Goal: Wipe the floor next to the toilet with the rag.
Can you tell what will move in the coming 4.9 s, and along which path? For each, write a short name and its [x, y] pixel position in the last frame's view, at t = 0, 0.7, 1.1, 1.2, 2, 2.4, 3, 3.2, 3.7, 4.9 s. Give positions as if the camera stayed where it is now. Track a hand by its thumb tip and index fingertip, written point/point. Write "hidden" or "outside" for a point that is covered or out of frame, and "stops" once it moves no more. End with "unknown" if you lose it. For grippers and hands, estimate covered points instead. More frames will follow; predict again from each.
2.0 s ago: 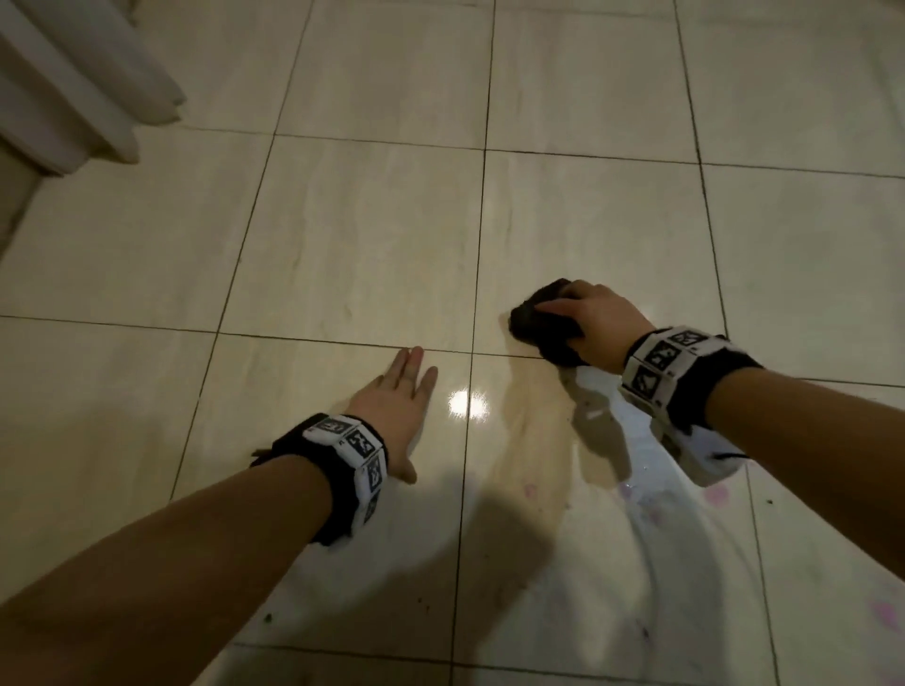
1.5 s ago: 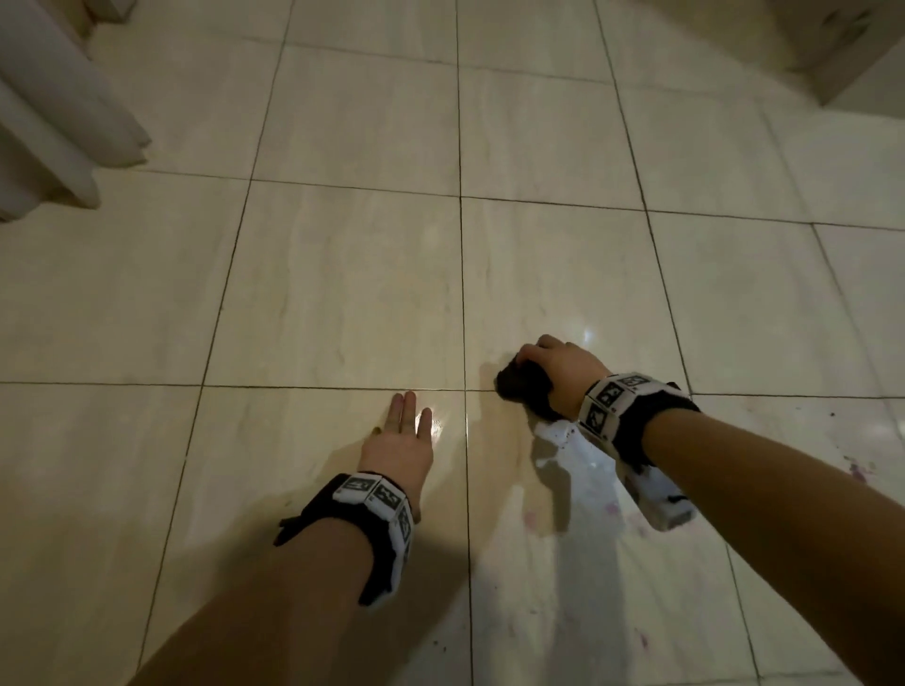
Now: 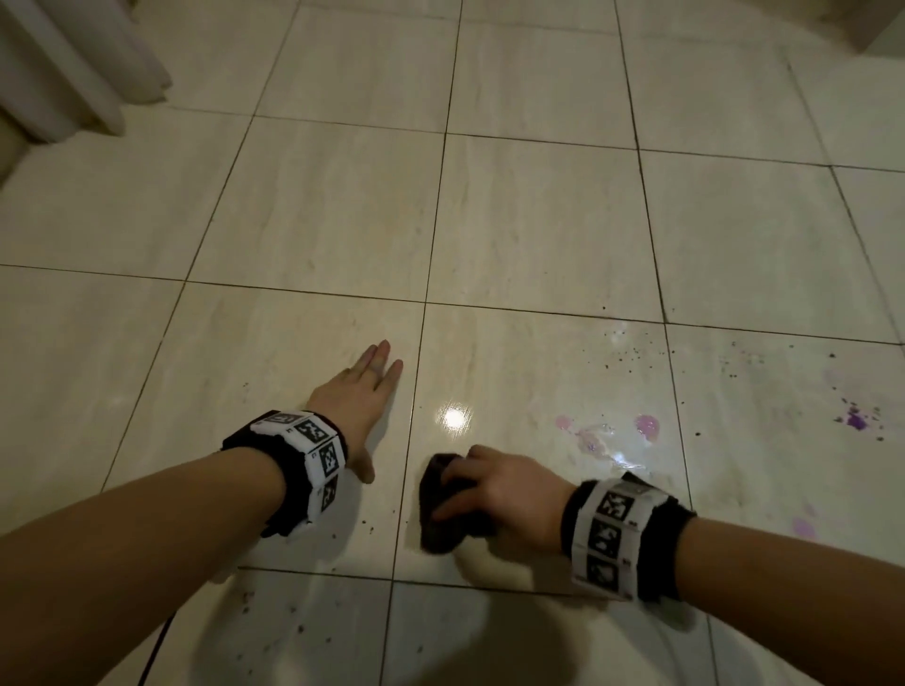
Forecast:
dark cleaning rag: [450, 504] [406, 495] [358, 553] [372, 567] [536, 414] [538, 482] [587, 364] [583, 404] [604, 470] [564, 543]
left hand: [375, 476]/[397, 352] [327, 462]/[375, 356] [304, 471]/[331, 367] [315, 468]/[334, 363] [458, 471]/[458, 353] [478, 448]/[477, 336] [478, 452]/[478, 335] [478, 451]/[478, 334] [479, 451]/[478, 338] [406, 505]/[425, 389]
right hand: [484, 533]/[435, 516] [434, 529]/[390, 505] [400, 578]/[353, 570] [412, 582]/[368, 581] [554, 438]/[524, 420] [568, 509]/[529, 489] [603, 389]/[573, 354] [610, 421]/[571, 393] [630, 524]/[597, 480] [575, 577]/[564, 519]

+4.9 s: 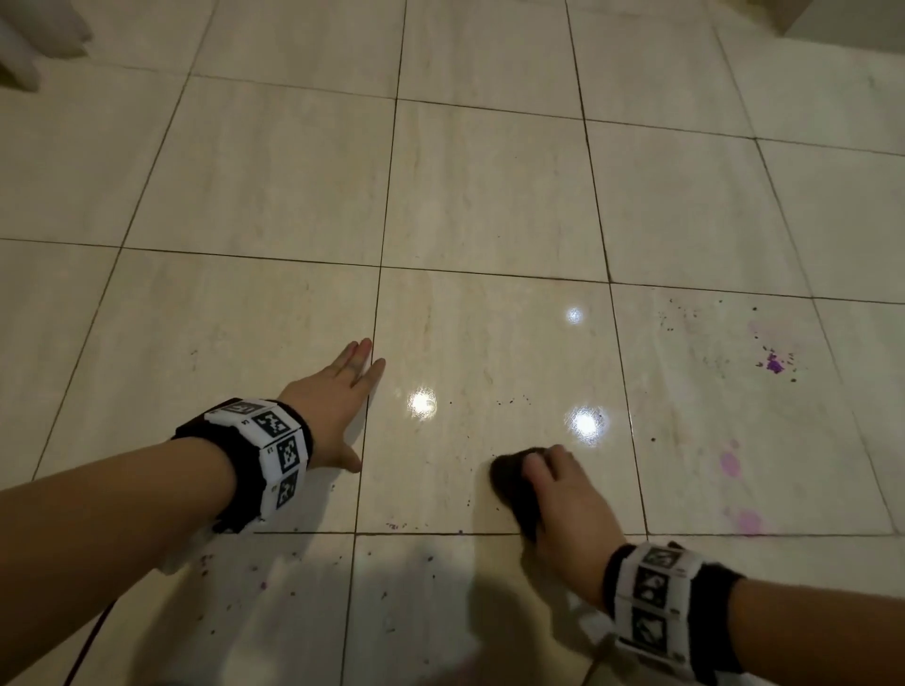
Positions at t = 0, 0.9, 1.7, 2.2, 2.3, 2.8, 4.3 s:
dark cleaning rag: [519, 487] [426, 395] [375, 335] [328, 462] [345, 382] [423, 478] [668, 263]
left hand: [366, 463]/[382, 350] [338, 461]/[368, 350] [282, 462]/[288, 333] [262, 449]/[272, 333] [263, 448]/[268, 330] [356, 432]/[365, 321] [514, 310]/[536, 266]
right hand: [530, 516]/[519, 464] [447, 445]/[421, 405] [393, 378]/[367, 330] [365, 496]/[323, 470] [372, 421]/[335, 382] [456, 510]/[423, 491] [679, 257]/[654, 246]

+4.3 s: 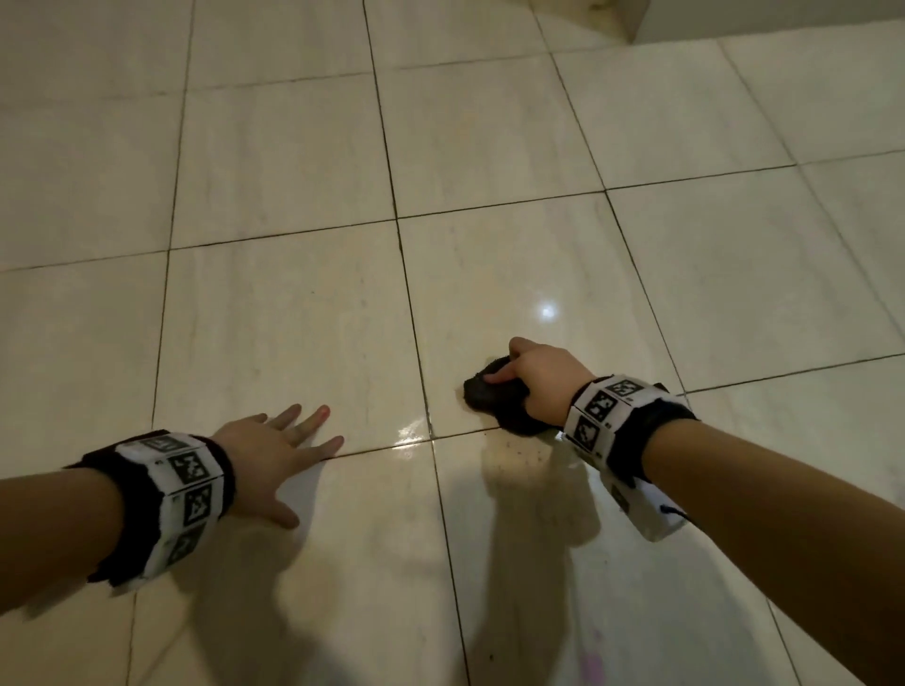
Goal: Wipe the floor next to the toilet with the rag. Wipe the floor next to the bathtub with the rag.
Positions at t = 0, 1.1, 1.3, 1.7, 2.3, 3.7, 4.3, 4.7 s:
dark cleaning rag: [501, 395] [468, 679] [496, 520] [519, 611] [535, 548] [590, 606] outside [637, 520]
left hand: [300, 521]/[344, 433] [398, 582]/[401, 445] [411, 570]/[411, 441] [442, 561]/[443, 433] [442, 565]/[443, 435] [441, 567]/[439, 442] stops
right hand: [508, 390]/[484, 373] outside [527, 550]/[482, 525] [551, 637]/[505, 615] [574, 590]/[530, 558] [617, 669]/[592, 624] outside/[577, 647] [656, 538]/[645, 492]

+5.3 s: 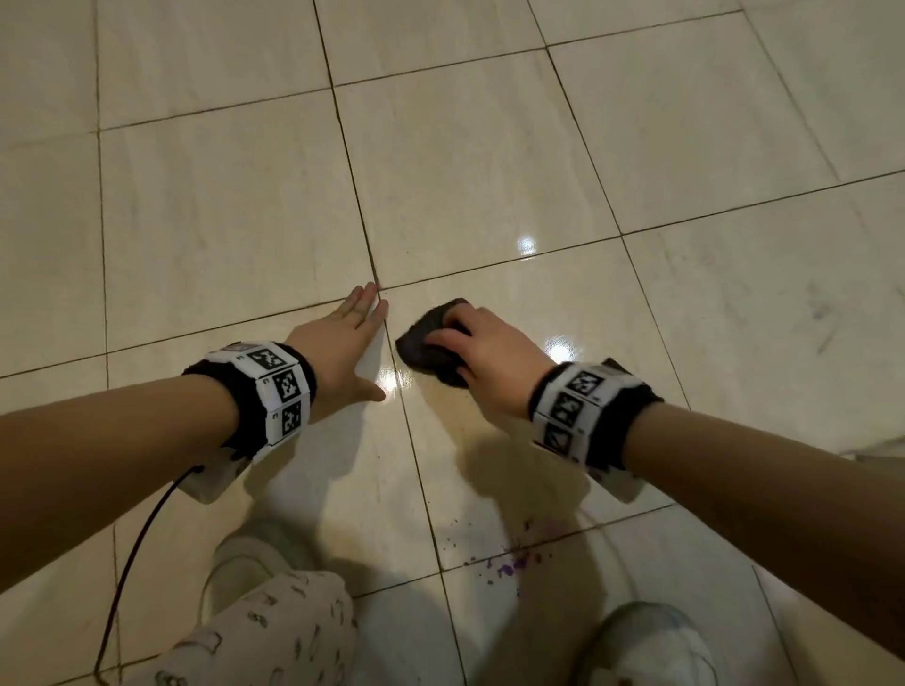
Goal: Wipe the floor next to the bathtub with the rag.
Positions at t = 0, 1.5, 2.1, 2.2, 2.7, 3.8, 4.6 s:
dark cleaning rag: [433, 344] [553, 391] [669, 330] [666, 351] [655, 365] outside outside
left hand: [387, 392]/[385, 292] [473, 371]/[499, 278] [458, 362]/[484, 284] [456, 362]/[483, 285] [478, 291]/[494, 242] outside outside
right hand: [462, 377]/[430, 338] [578, 419]/[555, 396] [693, 357]/[667, 327] [688, 373]/[663, 344] [686, 393]/[647, 367] outside outside

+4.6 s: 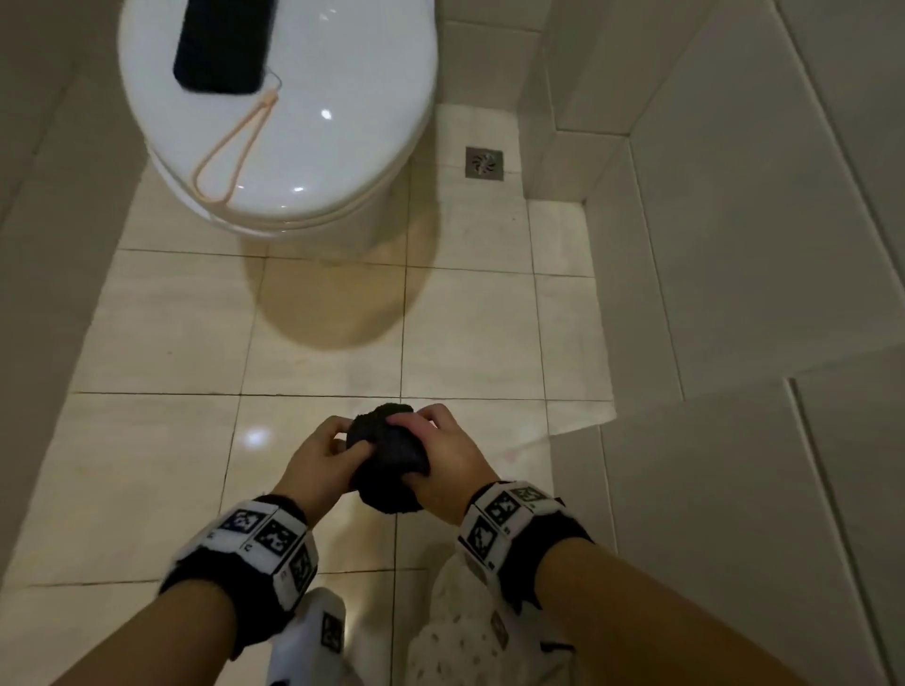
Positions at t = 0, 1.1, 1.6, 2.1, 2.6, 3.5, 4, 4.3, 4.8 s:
dark cleaning rag: [386, 457] [449, 350] [478, 290] [454, 300] [430, 304] [397, 314] [451, 299] [569, 280] [455, 315]
left hand: [373, 448]/[368, 441] [433, 349]/[435, 319] [398, 324]/[395, 288] [393, 352]/[395, 297] [390, 352]/[372, 293] [371, 356]/[346, 298] [402, 354]/[397, 295] stops
right hand: [401, 470]/[383, 416] [447, 362]/[458, 347] [482, 290]/[490, 275] [443, 317]/[447, 284] [431, 305]/[423, 291] [400, 332]/[384, 307] [451, 307]/[445, 293] [565, 279]/[569, 277] [461, 327]/[450, 302]

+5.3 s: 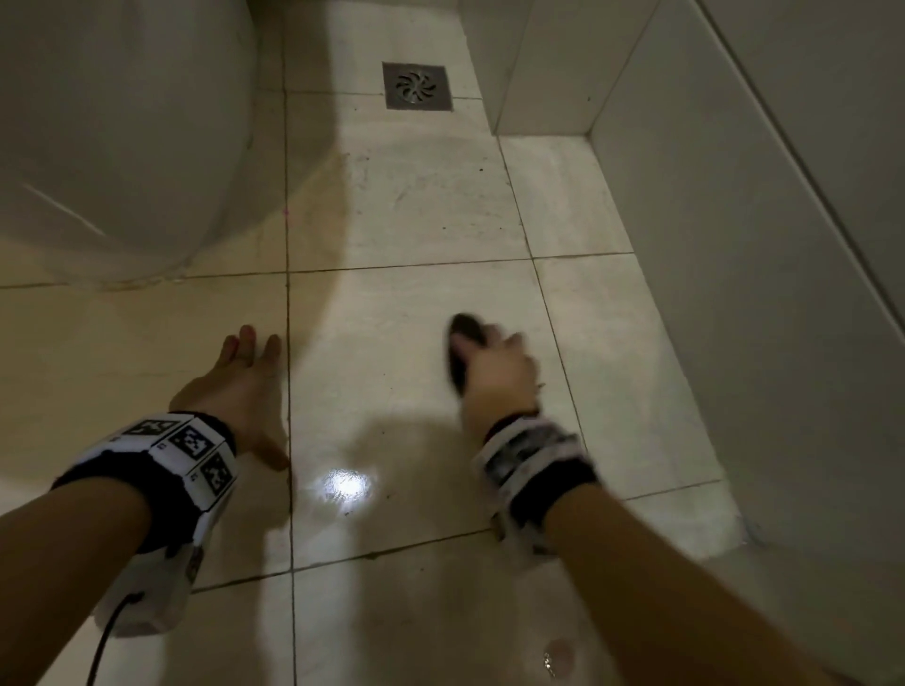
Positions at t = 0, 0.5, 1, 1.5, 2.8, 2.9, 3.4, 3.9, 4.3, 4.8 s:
dark cleaning rag: [467, 354] [642, 362] [582, 408] [447, 484] [301, 568] [316, 485] [329, 431] [619, 293] [445, 338] [409, 399]
left hand: [286, 466]/[273, 331] [285, 463]/[267, 346] [285, 469]/[263, 356] [271, 497]/[268, 360] [243, 534]/[254, 379] [242, 535]/[254, 379] [245, 531]/[254, 377] [249, 530]/[256, 376] [245, 533]/[254, 380] [209, 680]/[193, 516]
right hand: [482, 368]/[463, 334] [630, 376]/[638, 354] [572, 438]/[583, 379] [419, 580]/[433, 482] [295, 582]/[276, 561] [292, 491]/[284, 481] [348, 434]/[306, 408] [622, 286]/[631, 290] [461, 357]/[449, 311] [429, 424]/[405, 354]

